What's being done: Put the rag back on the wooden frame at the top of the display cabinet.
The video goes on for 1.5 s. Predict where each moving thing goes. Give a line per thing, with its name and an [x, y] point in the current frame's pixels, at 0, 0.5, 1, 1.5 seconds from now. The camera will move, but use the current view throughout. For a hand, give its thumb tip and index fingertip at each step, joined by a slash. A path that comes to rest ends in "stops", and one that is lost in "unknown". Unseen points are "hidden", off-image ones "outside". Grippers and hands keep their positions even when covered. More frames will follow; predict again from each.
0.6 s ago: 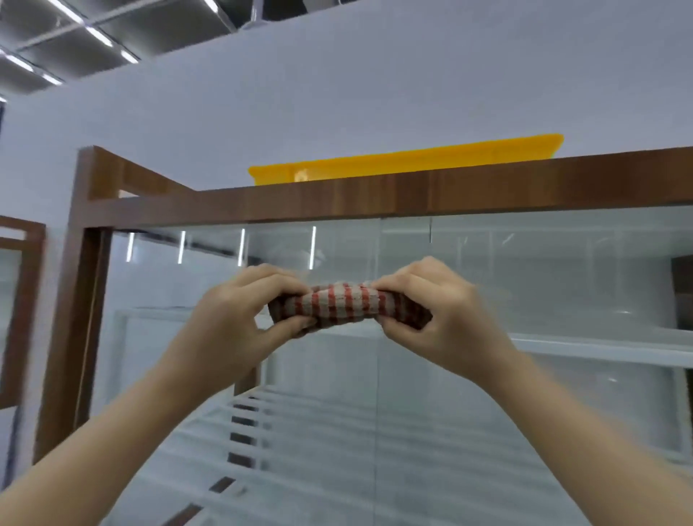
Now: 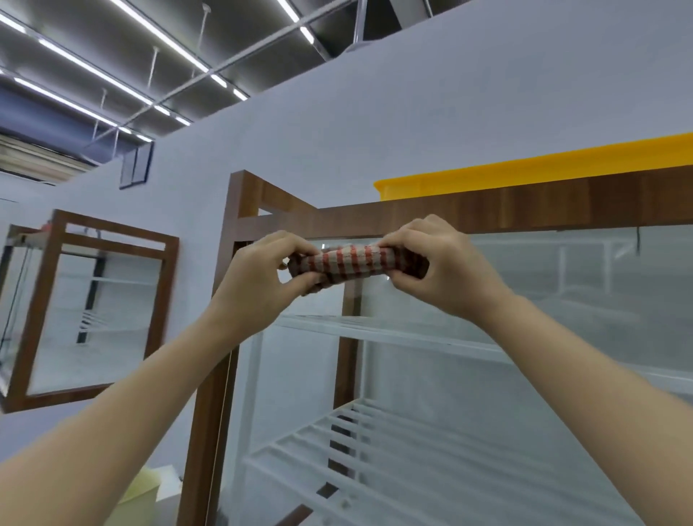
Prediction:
red-and-beige checked rag: [355, 261] [315, 189] [318, 198] [316, 202]
left hand: [317, 277]/[316, 254] [290, 202]/[288, 187] [291, 205]/[293, 193] [287, 213]/[295, 194]
right hand: [392, 271]/[382, 244] [342, 191]/[334, 175] [341, 198]/[334, 185] [337, 202]/[333, 183]

